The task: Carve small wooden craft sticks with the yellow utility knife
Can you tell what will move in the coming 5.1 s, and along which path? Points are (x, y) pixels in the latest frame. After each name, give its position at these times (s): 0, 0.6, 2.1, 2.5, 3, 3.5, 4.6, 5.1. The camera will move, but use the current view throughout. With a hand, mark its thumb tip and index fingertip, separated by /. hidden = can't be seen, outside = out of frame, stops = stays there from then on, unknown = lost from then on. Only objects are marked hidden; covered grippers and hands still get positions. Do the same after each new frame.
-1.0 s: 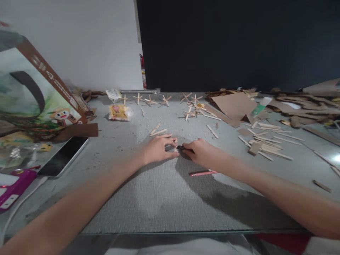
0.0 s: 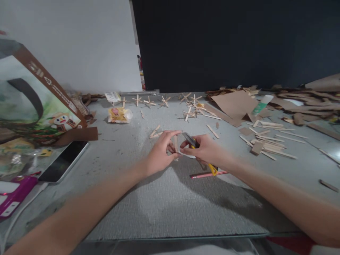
yellow and black utility knife: (200, 153) (197, 151) hidden (198, 144) stops
left hand: (179, 155)/(181, 134) (188, 155)/(181, 140) (182, 152)/(177, 132) (188, 153)/(179, 132) (185, 154)/(180, 133) (185, 154)/(181, 133) (187, 149)/(175, 140) (187, 153)/(179, 154)
right hand: (179, 151)/(183, 150) (180, 151)/(182, 153) (187, 148)/(182, 145) (181, 147)/(182, 152) (181, 149)/(182, 153) (181, 150)/(184, 155) (185, 142)/(190, 147) (180, 147)/(184, 151)

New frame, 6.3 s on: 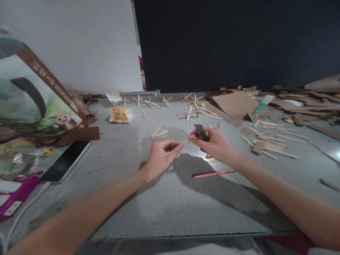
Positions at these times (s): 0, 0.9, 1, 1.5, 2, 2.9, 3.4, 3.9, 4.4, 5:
yellow and black utility knife: (205, 137) (193, 143) (191, 147) (191, 150) (200, 162) (196, 164) (195, 165) (197, 148) (193, 146) (188, 144)
small wooden craft stick: (183, 143) (171, 135) (173, 136) (174, 137) (175, 138) (174, 139) (173, 138) (175, 137) (180, 138) (180, 138)
left hand: (184, 146)/(182, 149) (178, 138)/(176, 143) (179, 140)/(177, 148) (178, 142)/(177, 152) (182, 142)/(178, 152) (179, 144)/(176, 153) (179, 143)/(177, 153) (182, 140)/(179, 149) (184, 146)/(182, 154) (180, 149)/(181, 155)
right hand: (186, 137)/(192, 142) (187, 145)/(188, 149) (186, 147)/(182, 149) (185, 150)/(184, 156) (182, 150)/(189, 158) (179, 152)/(186, 160) (178, 151)/(182, 159) (181, 143)/(189, 150) (183, 144)/(183, 146) (181, 144)/(181, 144)

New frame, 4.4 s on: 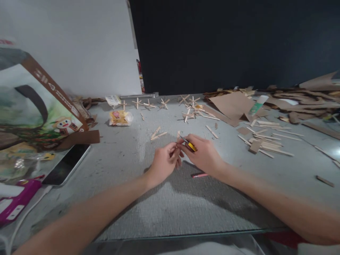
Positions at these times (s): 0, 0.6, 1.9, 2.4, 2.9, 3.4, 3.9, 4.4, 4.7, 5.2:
yellow and black utility knife: (191, 147) (186, 145) (187, 155) (187, 155) (187, 155) (187, 155) (187, 155) (187, 155) (187, 155) (194, 154)
small wooden craft stick: (178, 140) (178, 140) (151, 127) (159, 130) (161, 130) (164, 131) (164, 135) (160, 131) (164, 131) (169, 134)
small wooden craft stick: (159, 135) (159, 135) hidden (161, 133) (162, 133) (164, 136) (166, 136) (176, 134) (181, 134) (190, 135)
left hand: (183, 147)/(180, 155) (179, 149)/(180, 156) (160, 129)/(153, 129) (164, 134)/(161, 133) (163, 137)/(164, 134) (164, 139)/(167, 137) (165, 143)/(169, 139) (168, 133)/(160, 136) (170, 134)/(164, 140) (175, 137)/(172, 144)
right hand: (181, 145)/(181, 147) (180, 145)/(179, 145) (171, 131)/(168, 132) (166, 133)/(169, 141) (166, 135)/(168, 142) (169, 138)/(171, 146) (171, 139)/(174, 147) (180, 134)/(182, 142) (180, 138)/(181, 139) (195, 156)/(195, 157)

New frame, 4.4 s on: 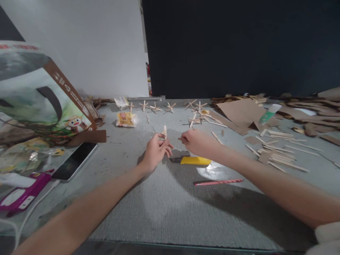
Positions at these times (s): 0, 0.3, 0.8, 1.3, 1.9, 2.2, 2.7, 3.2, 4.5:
yellow and black utility knife: (193, 161) (193, 161) (198, 160) (209, 156) (206, 163) (202, 167) (204, 170) (205, 171) (207, 160)
small wooden craft stick: (165, 135) (169, 135) (174, 138) (179, 141) (184, 145) (183, 146) (183, 147) (180, 146) (176, 142)
small wooden craft stick: (181, 139) (186, 140) (195, 141) stops
left hand: (172, 137)/(165, 139) (175, 139)/(168, 143) (179, 142)/(176, 149) (186, 147)/(183, 154) (187, 152)/(187, 160) (186, 153)/(186, 162) (184, 154)/(184, 164) (182, 154)/(183, 165) (184, 147)/(180, 155)
right hand: (185, 139)/(187, 147) (185, 143)/(186, 144) (199, 163)/(199, 163) (202, 157)/(198, 158) (200, 164)/(190, 155) (197, 166)/(188, 159) (193, 166)/(190, 170) (190, 165)/(190, 172) (196, 157)/(198, 165)

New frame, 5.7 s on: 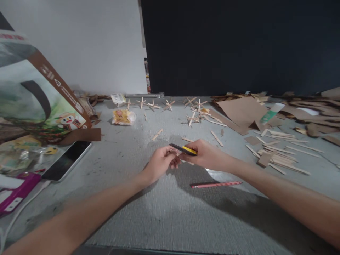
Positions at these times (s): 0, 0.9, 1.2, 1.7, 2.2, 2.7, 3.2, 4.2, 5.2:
yellow and black utility knife: (189, 151) (184, 155) (184, 154) (185, 153) (185, 153) (194, 143) (201, 144) (190, 154) (182, 158)
small wooden craft stick: (177, 154) (173, 154) (174, 155) (175, 156) (176, 157) (173, 151) (179, 162) stops
left hand: (179, 152)/(179, 156) (181, 151)/(175, 159) (176, 154)/(176, 158) (174, 156)/(176, 159) (173, 157)/(177, 161) (171, 144)/(168, 156) (175, 150)/(177, 153) (183, 168)/(180, 167) (186, 175)/(181, 169)
right hand: (179, 157)/(188, 163) (180, 156)/(180, 156) (180, 155)/(182, 159) (180, 155)/(184, 160) (181, 155)/(187, 160) (184, 149)/(197, 153) (193, 148)/(202, 152) (199, 154)/(198, 158) (195, 153)/(190, 160)

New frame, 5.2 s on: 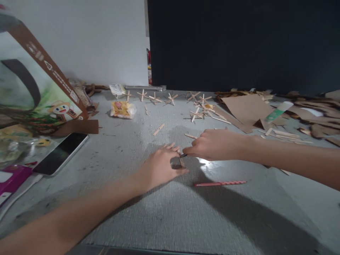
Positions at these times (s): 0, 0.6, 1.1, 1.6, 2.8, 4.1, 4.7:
yellow and black utility knife: (184, 155) (183, 155) (183, 154) (189, 155) (188, 165) stops
small wooden craft stick: (181, 160) (181, 160) (182, 160) (181, 160) (185, 167) stops
left hand: (188, 172)/(182, 166) (189, 171)/(183, 156) (190, 172)/(183, 159) (187, 171)/(181, 157) (179, 166)/(179, 169) stops
right hand: (199, 150)/(193, 157) (200, 148)/(194, 154) (198, 150)/(196, 156) (187, 155)/(193, 167) (203, 164)/(190, 162) (206, 163)/(191, 163) (200, 162)/(192, 165)

